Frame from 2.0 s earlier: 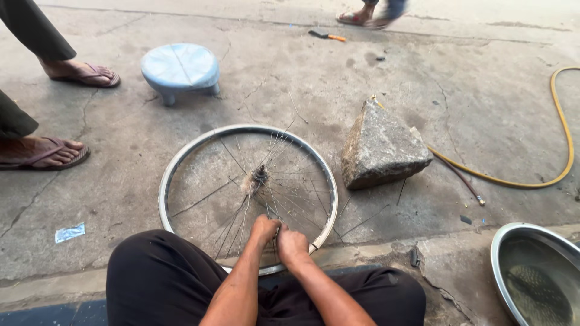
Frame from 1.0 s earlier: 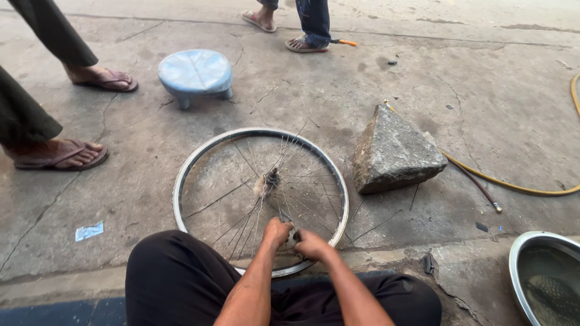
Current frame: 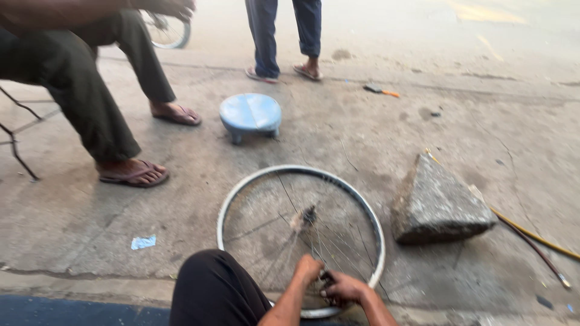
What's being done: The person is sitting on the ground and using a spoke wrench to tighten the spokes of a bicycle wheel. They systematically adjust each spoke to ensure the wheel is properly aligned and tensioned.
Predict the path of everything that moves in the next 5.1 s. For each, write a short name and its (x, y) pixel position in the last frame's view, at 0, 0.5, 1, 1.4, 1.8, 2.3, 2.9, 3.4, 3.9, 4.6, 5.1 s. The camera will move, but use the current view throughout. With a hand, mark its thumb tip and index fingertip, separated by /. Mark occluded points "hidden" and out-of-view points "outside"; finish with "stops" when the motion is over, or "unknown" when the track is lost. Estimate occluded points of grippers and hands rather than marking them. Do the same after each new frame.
small metal spoke wrench: (324, 279) (313, 261) (309, 252) (310, 257) (312, 263) (312, 259) (303, 252) (307, 259) (306, 262) (290, 243) (302, 249)
left hand: (324, 262)/(319, 267) (319, 246)/(310, 251) (313, 235)/(302, 238) (318, 233)/(306, 233) (312, 239)/(299, 240) (310, 236)/(298, 237) (306, 233)/(294, 234) (303, 232)/(291, 233) (300, 231)/(287, 231) (295, 224)/(283, 224) (295, 223)/(284, 224)
right hand: (321, 293)/(318, 281) (315, 263)/(320, 250) (310, 263)/(317, 251) (312, 264)/(315, 269) (308, 275)/(317, 261) (310, 267)/(312, 263) (311, 259)/(315, 250) (304, 265)/(304, 255) (304, 261)/(301, 254) (298, 243)/(304, 238) (302, 255)/(298, 244)

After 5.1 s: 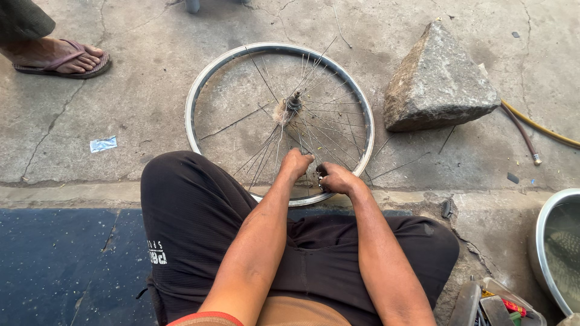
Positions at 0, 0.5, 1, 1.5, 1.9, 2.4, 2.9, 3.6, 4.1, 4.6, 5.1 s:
small metal spoke wrench: (320, 177) (317, 174) (314, 170) (326, 177) (318, 174) (328, 177) (328, 175) (332, 173) (334, 171) (339, 174) (333, 170)
left hand: (313, 156)/(301, 155) (312, 155)/(300, 154) (317, 157)/(306, 156) (321, 159)/(311, 158) (321, 160)/(310, 161) (323, 160)/(312, 158) (325, 160)/(313, 157) (332, 160)/(319, 160) (330, 156)/(321, 157) stops
right hand: (321, 182)/(316, 172) (314, 183)/(320, 169) (323, 170)/(325, 166) (322, 187)/(331, 177) (326, 176)/(329, 171) (326, 185)/(328, 177) (328, 182)/(329, 177) (331, 178)/(333, 174) (329, 174)/(336, 166) (334, 170)/(331, 167) (332, 173)/(338, 167)

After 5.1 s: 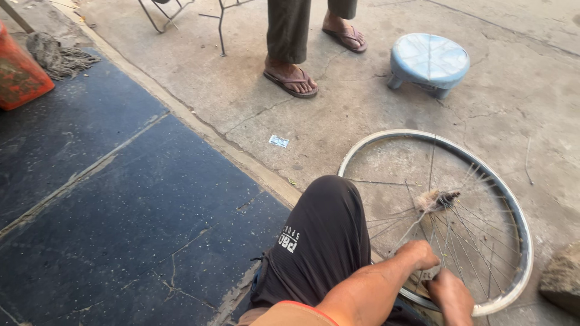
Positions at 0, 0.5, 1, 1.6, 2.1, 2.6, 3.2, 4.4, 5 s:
small metal spoke wrench: (430, 282) (434, 288) (428, 288) (421, 289) (409, 271) (415, 283) (409, 272) (403, 253) (404, 265)
left hand: (441, 262)/(426, 256) (438, 261)/(425, 257) (438, 261)/(422, 257) (424, 261)/(410, 250) (421, 258)/(406, 247) (422, 262)/(407, 249) (417, 258)/(402, 245) (330, 233)/(331, 223) (330, 225)/(328, 220)
right hand: (427, 283)/(438, 283) (436, 287)/(429, 274) (427, 280)/(430, 279) (427, 293)/(417, 279) (415, 280)/(421, 279) (417, 290)/(415, 268) (415, 279)/(421, 271) (398, 254)/(406, 255) (398, 266)/(406, 267)

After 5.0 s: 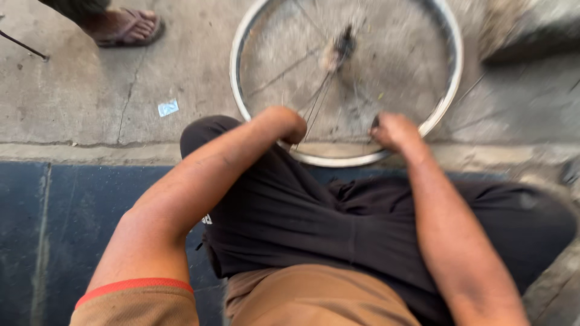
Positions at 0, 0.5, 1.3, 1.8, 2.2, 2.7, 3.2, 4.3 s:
small metal spoke wrench: (375, 127) (374, 137) (375, 138) (375, 137) (375, 137) (379, 138) (388, 135) (393, 139)
left hand: (294, 142)/(291, 138) (301, 153)/(298, 151) (303, 149)/(300, 150) (302, 147)/(300, 150) (301, 145)/(300, 150) (313, 124)/(317, 127) (331, 125)/(332, 122) (342, 128)/(341, 124)
right hand: (371, 132)/(378, 127) (370, 139)/(375, 138) (371, 139)/(376, 138) (370, 139)/(376, 137) (370, 139)/(375, 138) (370, 135)/(378, 139) (382, 139)/(386, 135) (388, 138)/(393, 144)

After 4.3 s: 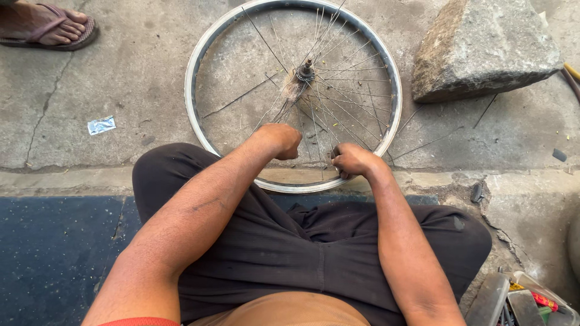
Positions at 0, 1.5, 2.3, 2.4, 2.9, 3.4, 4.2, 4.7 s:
left hand: (291, 152)/(290, 147) (292, 149)/(291, 144) (292, 148)/(292, 141) (293, 148)/(292, 142) (293, 149)/(291, 142) (293, 147)/(291, 140) (325, 145)/(337, 134) (313, 151)/(325, 137)
right hand: (332, 161)/(336, 165) (333, 162)/(331, 154) (331, 163)/(330, 152) (328, 166)/(334, 151) (327, 161)/(334, 165) (332, 155)/(337, 144) (338, 163)/(337, 160) (325, 169)/(332, 165)

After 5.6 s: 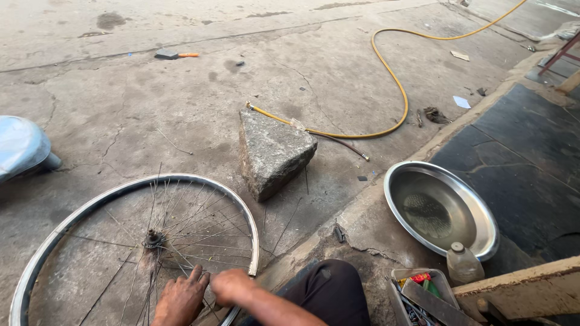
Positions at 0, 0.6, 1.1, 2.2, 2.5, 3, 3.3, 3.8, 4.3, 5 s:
small metal spoke wrench: hidden (218, 292) hidden (215, 294) (208, 287) (203, 287) (214, 295) (214, 292) (215, 289) (216, 298)
right hand: (220, 297)/(217, 286) (221, 296)/(208, 294) (208, 303)/(210, 294) (219, 299)/(204, 297) (213, 304)/(218, 298) (212, 305)/(209, 302) (216, 304)/(200, 300) (205, 302)/(206, 288) (218, 292)/(203, 289) (217, 297)/(201, 298)

